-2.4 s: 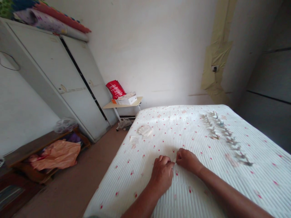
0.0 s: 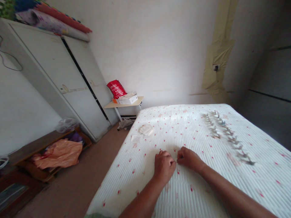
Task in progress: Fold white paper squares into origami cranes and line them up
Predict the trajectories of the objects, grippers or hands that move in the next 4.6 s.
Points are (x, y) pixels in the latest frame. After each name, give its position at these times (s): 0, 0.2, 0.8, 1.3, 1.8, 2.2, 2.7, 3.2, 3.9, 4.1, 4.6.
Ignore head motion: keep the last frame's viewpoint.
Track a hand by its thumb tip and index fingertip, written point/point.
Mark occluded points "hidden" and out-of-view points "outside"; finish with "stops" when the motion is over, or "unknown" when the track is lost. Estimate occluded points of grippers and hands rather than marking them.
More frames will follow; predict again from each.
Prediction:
left hand: (173, 163)/(173, 166) (173, 163)/(173, 165) (174, 164)/(177, 165) (174, 164)/(176, 164) (174, 164)/(176, 164) (174, 168)/(177, 168) (173, 171)/(173, 173) (174, 163)/(173, 163) stops

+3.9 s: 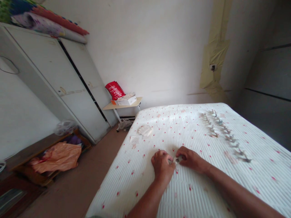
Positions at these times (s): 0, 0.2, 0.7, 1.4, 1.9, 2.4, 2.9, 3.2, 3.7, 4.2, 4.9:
small white folded origami paper: (176, 160) (175, 160) (175, 161) (175, 158) (176, 160) (175, 161) (176, 160) (176, 159) (176, 158) (175, 155) (176, 154)
left hand: (173, 163)/(172, 161) (173, 163)/(172, 160) (172, 162)/(173, 162) (172, 161)/(174, 161) (172, 161)/(175, 161) (171, 161)/(175, 162) (171, 162)/(174, 159) (171, 162)/(174, 158) (173, 161)/(175, 160) (172, 157)/(174, 156) (172, 156)/(176, 158)
right hand: (182, 162)/(177, 159) (183, 161)/(178, 158) (181, 161)/(178, 164) (181, 159)/(175, 158) (180, 159)/(177, 162) (179, 158)/(179, 162) (182, 158)/(179, 158) (184, 158)/(179, 157) (180, 159)/(179, 160) (180, 155)/(179, 157) (180, 155)/(176, 153)

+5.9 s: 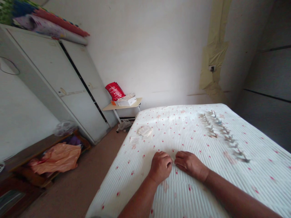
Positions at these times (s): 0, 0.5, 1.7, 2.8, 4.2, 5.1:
right hand: (176, 163)/(179, 167) (176, 164)/(179, 167) (178, 162)/(176, 163) (176, 161)/(175, 161) (179, 161)/(176, 162) (178, 162)/(177, 161)

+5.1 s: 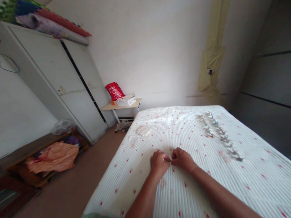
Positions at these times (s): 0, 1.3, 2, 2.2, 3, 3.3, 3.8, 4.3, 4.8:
small white folded origami paper: (170, 162) (170, 162) (167, 155) stops
left hand: (167, 163)/(169, 162) (169, 165)/(170, 161) (165, 160)/(167, 160) (164, 161)/(167, 161) (165, 162)/(168, 160) (164, 162)/(166, 158) (165, 161)/(166, 153) (166, 158)/(165, 153) (164, 158)/(164, 155)
right hand: (175, 161)/(175, 160) (180, 160)/(174, 159) (178, 156)/(171, 151) (175, 156)/(170, 155) (171, 157)/(171, 157) (170, 159)/(171, 157) (172, 157)/(168, 151) (172, 157)/(168, 150) (172, 158)/(167, 149)

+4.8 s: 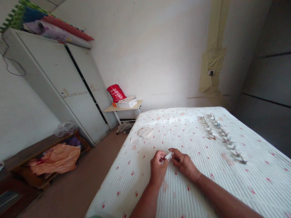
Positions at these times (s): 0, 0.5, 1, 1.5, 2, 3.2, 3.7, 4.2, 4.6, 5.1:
small white folded origami paper: (169, 156) (169, 159) (169, 161) (170, 160) (171, 162) (171, 161) (170, 158) (170, 158) (170, 157) (172, 154)
left hand: (166, 160)/(166, 157) (164, 161)/(167, 161) (164, 162)/(167, 163) (166, 162)/(167, 163) (167, 163)/(168, 164) (168, 165)/(170, 158) (168, 162)/(168, 154) (168, 160)/(166, 152) (168, 159)/(165, 151) (170, 157)/(170, 156)
right hand: (175, 160)/(169, 151) (174, 160)/(173, 160) (176, 165)/(166, 157) (175, 165)/(167, 160) (178, 166)/(170, 163) (174, 162)/(175, 162) (172, 161)/(175, 162) (172, 161)/(175, 163) (171, 161)/(175, 162) (172, 157)/(174, 159)

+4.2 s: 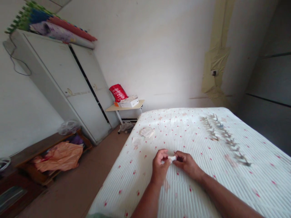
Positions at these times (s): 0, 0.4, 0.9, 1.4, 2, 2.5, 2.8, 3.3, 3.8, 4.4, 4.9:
small white folded origami paper: (172, 158) (172, 158) (174, 154) (166, 154) (173, 152) (175, 153) stops
left hand: (169, 160)/(168, 152) (170, 159)/(167, 151) (171, 157)/(172, 156) (164, 153)/(164, 157) (171, 152)/(168, 153) (172, 152)/(173, 151) (173, 152)/(173, 151) (174, 154)/(174, 150) (172, 152)/(173, 151) (176, 156)/(175, 151) (176, 154)/(175, 152)
right hand: (174, 161)/(177, 163) (173, 161)/(177, 163) (173, 158)/(176, 159) (195, 134)/(194, 121) (177, 149)/(176, 150) (177, 151)/(177, 151) (178, 151)/(177, 150) (180, 152)/(178, 149) (179, 154)/(178, 150) stops

